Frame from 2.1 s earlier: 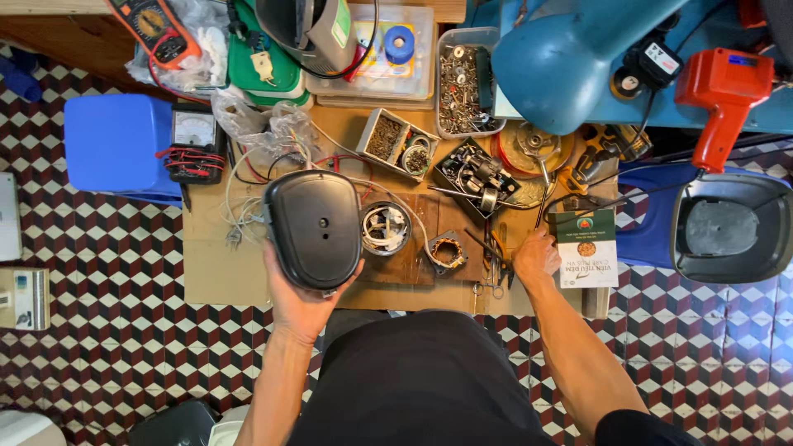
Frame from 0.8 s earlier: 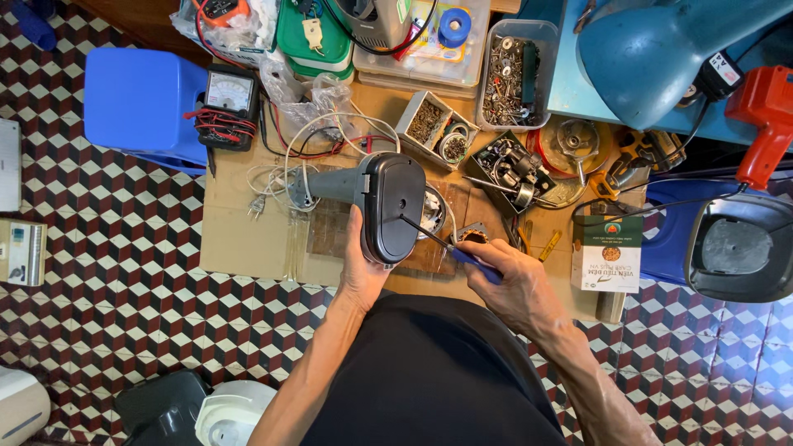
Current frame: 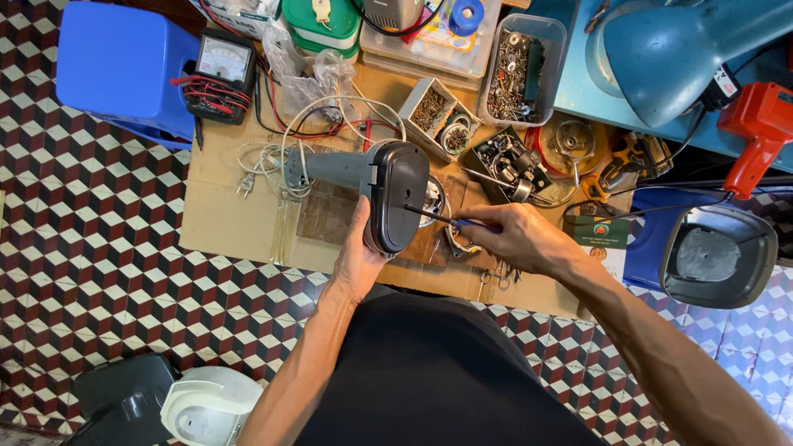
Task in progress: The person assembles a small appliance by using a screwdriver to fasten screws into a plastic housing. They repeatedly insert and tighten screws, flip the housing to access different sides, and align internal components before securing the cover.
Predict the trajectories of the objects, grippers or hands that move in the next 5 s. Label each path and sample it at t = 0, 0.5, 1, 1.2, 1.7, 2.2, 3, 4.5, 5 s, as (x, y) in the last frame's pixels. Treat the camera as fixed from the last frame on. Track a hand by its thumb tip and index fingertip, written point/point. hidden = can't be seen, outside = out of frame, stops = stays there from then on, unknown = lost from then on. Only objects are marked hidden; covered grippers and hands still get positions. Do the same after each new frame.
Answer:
black oval appliance housing with grey neck: (387, 193) (383, 193) (386, 193) (388, 190) (387, 186) (394, 184) (378, 179) (396, 172) (401, 175)
purple-handled screwdriver: (458, 223) (456, 221) (455, 217) (462, 214) (468, 210) (465, 205) (456, 199) (463, 191) (483, 181)
left hand: (359, 201)/(389, 196) (358, 200)/(387, 199) (359, 200)/(389, 202) (362, 198)/(390, 201) (369, 191)/(365, 173) (381, 192)/(377, 142) (417, 199)/(431, 188) (433, 198)/(429, 182) (437, 201)/(449, 164)
right hand: (467, 229)/(459, 220) (462, 229)/(455, 210) (453, 216)/(472, 225) (457, 224)/(468, 203) (491, 210)/(505, 185) (495, 201)/(510, 185) (478, 209)/(479, 191) (496, 181)/(493, 177) (451, 195)/(454, 199)

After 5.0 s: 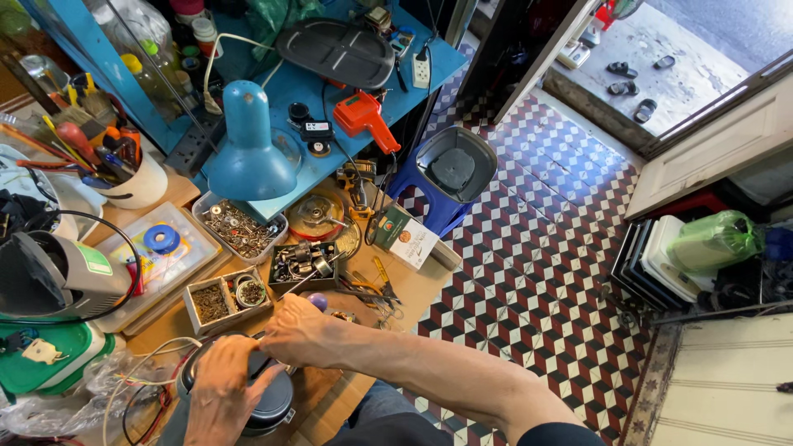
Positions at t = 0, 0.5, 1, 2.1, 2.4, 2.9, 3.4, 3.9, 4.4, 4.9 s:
black oval appliance housing with grey neck: (233, 390) (221, 416) (230, 412) (235, 399) (232, 414) (229, 415) (231, 408) (243, 408) (238, 407) (238, 412)
purple-handled screwdriver: (291, 318) (294, 340) (305, 343) (290, 389) (258, 391) (252, 388) (304, 345) (283, 356) (273, 355) (258, 365)
left hand: (279, 367)/(254, 343) (272, 441)/(169, 424) outside/(186, 396) (235, 425)/(169, 407) (198, 424)/(179, 407) (196, 418)/(185, 402) (201, 415)/(190, 394) (207, 419)/(189, 395) (205, 418)/(192, 395) (211, 421)/(184, 415)
right hand: (285, 351)/(291, 349) (284, 357)/(270, 352) (286, 377)/(280, 368) (245, 415)/(259, 352) (217, 437)/(199, 369) (224, 430)/(200, 379) (266, 355)/(271, 341) (254, 362)/(242, 357) (239, 368)/(224, 363) (210, 408)/(223, 370)

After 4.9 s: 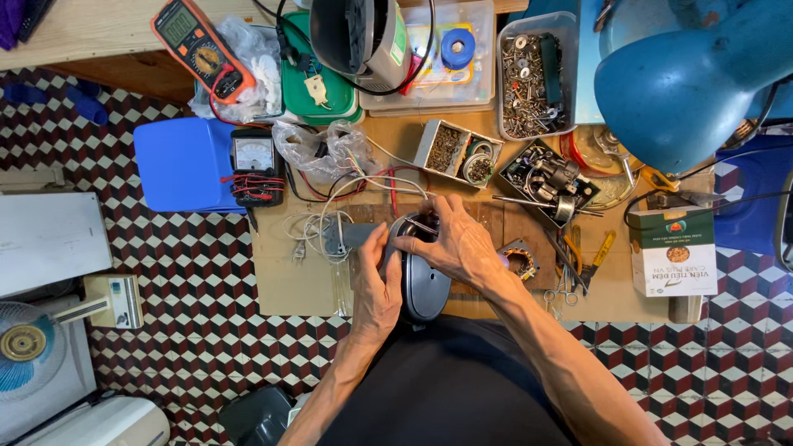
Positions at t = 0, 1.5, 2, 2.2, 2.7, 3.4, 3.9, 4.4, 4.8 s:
black oval appliance housing with grey neck: (415, 266) (342, 270) (340, 276) (348, 279) (373, 264) (423, 256) (422, 254) (418, 258) (417, 259)
purple-handled screwdriver: (456, 243) (422, 280) (492, 298) (484, 291) (440, 295) (522, 262) (524, 259) (520, 262) (518, 265)
left hand: (396, 256)/(381, 229) (308, 296)/(305, 272) (299, 301)/(302, 279) (305, 306)/(305, 282) (341, 289)/(337, 269) (431, 281)/(404, 258) (407, 293)/(406, 268) (412, 305)/(410, 280) (410, 307)/(408, 283)
right hand: (401, 244)/(426, 213) (385, 247)/(403, 243) (473, 277)/(469, 279) (478, 276)/(467, 266) (438, 280)/(430, 265) (477, 253)/(508, 257) (474, 247)/(485, 240) (472, 249)/(480, 243) (476, 257)/(471, 240)

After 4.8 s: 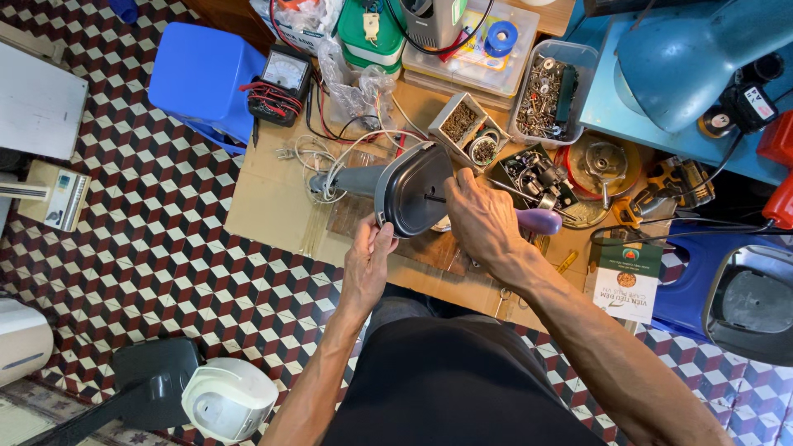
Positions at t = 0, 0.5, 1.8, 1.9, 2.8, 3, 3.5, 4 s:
black oval appliance housing with grey neck: (408, 190) (405, 191) (407, 202) (408, 202) (416, 210) (412, 209) (405, 211) (404, 211)
purple-handled screwdriver: (496, 211) (472, 226) (577, 277) stops
left hand: (387, 226)/(390, 214) (383, 236)/(384, 222) (408, 251)/(401, 241) (407, 250)/(401, 242) (384, 219)/(386, 216) (388, 213)/(395, 213) (389, 206)/(386, 204) (386, 201)/(382, 199)
right hand: (457, 213)/(458, 195) (451, 211)/(465, 213) (597, 227)/(598, 217) (597, 226)/(600, 218) (571, 253)/(563, 263) (554, 242)/(562, 236) (406, 179)/(431, 151) (414, 183)/(430, 160)

